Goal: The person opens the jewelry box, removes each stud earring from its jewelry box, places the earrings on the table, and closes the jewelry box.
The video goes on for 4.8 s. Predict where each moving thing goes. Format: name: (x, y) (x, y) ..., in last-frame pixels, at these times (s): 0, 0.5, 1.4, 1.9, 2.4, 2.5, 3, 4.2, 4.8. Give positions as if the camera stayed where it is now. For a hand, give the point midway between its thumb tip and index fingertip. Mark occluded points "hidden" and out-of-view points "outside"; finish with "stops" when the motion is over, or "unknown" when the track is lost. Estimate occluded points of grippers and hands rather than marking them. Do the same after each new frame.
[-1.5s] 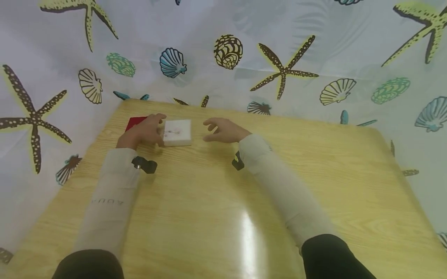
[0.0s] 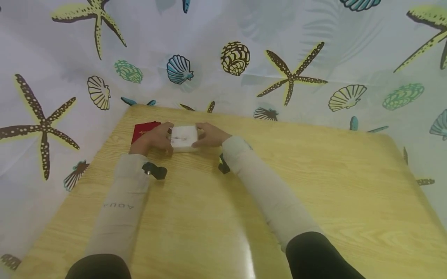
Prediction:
white jewelry box lid: (184, 136) (189, 139) (210, 149) (222, 158) (235, 166) (237, 167) (242, 170) stops
white jewelry box base with black insert: (184, 150) (189, 153) (209, 164) (222, 172) (235, 181) (237, 183) (242, 187) stops
left hand: (178, 140) (183, 141) (202, 151) (213, 158) (225, 166) (227, 167) (231, 170) stops
right hand: (196, 136) (201, 138) (222, 148) (236, 156) (248, 165) (249, 167) (255, 169) (244, 171) (245, 171)

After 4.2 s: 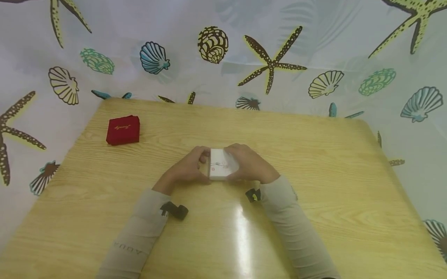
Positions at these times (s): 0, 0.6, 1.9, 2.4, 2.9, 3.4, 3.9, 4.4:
white jewelry box lid: (223, 163) (225, 163) (228, 161) (234, 156) (249, 147) (265, 142) (274, 141) (276, 141)
white jewelry box base with black insert: (223, 178) (224, 179) (225, 179) (224, 174) (226, 165) stops
right hand: (227, 163) (228, 163) (231, 161) (236, 157) (249, 149) (264, 144) (273, 142) (275, 144)

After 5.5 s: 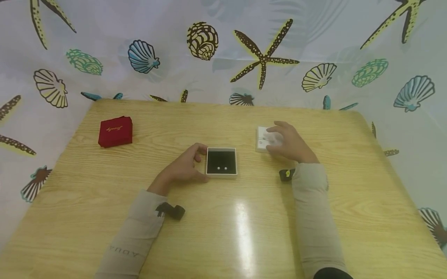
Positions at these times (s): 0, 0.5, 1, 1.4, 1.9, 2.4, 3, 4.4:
right hand: (267, 140) (256, 143) (244, 151) (232, 158) (224, 164) (220, 167) (221, 167) (221, 163)

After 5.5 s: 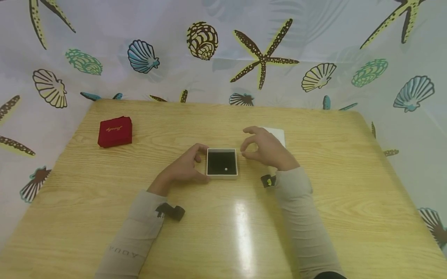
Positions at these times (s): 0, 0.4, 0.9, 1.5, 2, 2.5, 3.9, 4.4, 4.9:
small stud earring: (242, 153) (252, 151) (257, 151) (259, 151) (258, 152) (258, 154) hidden hidden hidden
right hand: (243, 153) (253, 151) (259, 151) (262, 153) (260, 155) (260, 155) (229, 167) stops

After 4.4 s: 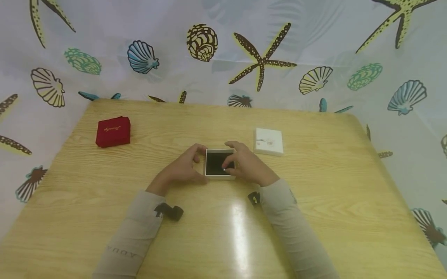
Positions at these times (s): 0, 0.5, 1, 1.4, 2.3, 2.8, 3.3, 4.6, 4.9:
small stud earring: (224, 170) (224, 169) (226, 166) (229, 162) (257, 154) (259, 156) (259, 157) hidden hidden
right hand: (227, 169) (227, 169) (228, 166) (232, 162) (258, 154) (262, 156) (261, 157) (264, 143) (261, 141)

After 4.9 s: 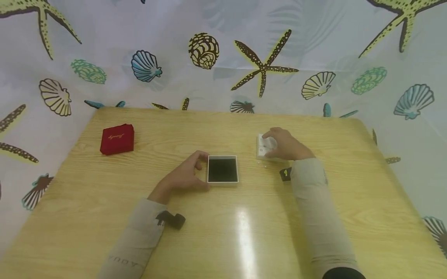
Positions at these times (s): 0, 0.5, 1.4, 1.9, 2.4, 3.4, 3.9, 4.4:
white jewelry box lid: (268, 146) (268, 146) (267, 145) (264, 143) (257, 145) (243, 150) (237, 153) (232, 156)
right hand: (264, 146) (264, 147) (264, 147) (261, 146) (255, 148) (242, 153) (236, 155) (230, 158)

